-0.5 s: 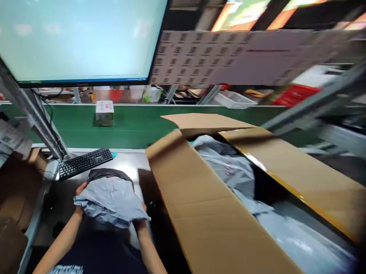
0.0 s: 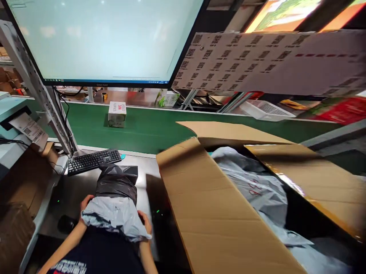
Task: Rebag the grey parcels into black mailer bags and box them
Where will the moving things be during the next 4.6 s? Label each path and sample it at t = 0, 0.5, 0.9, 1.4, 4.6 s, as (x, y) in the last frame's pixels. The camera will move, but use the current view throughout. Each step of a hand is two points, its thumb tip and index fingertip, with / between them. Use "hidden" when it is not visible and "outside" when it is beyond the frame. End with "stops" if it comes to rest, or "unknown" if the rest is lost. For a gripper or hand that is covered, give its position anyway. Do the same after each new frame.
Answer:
grey plastic parcel: (114, 215) (108, 232) (121, 182) (128, 160) hidden
black mailer bag: (117, 183) (117, 196) (116, 197) (125, 176) (114, 198)
right hand: (137, 217)/(135, 215) (125, 236)/(130, 233) (144, 188)/(148, 192) (158, 160)/(163, 160) outside

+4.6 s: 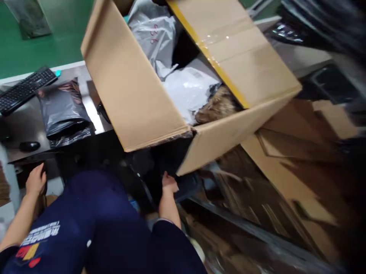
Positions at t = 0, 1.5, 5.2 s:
left hand: (47, 172)/(47, 164) (51, 136)/(52, 144) outside
right hand: (164, 171)/(165, 177) (91, 122)/(93, 126) unknown

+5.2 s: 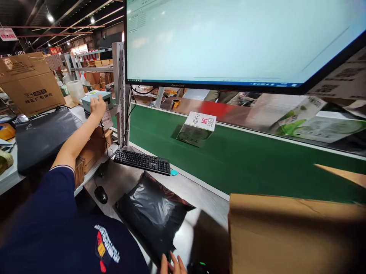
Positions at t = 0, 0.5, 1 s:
white shipping label: (107, 119) (108, 117) (123, 113)
left hand: (102, 103)/(103, 101) (103, 101)/(104, 102) (121, 114)/(122, 112)

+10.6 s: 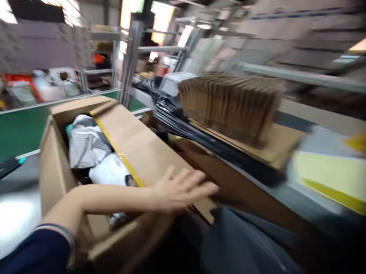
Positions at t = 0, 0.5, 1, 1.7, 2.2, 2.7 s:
black mailer bag: hidden outside outside (9, 199) (30, 188) (31, 194)
left hand: (191, 204)/(207, 184) outside unknown

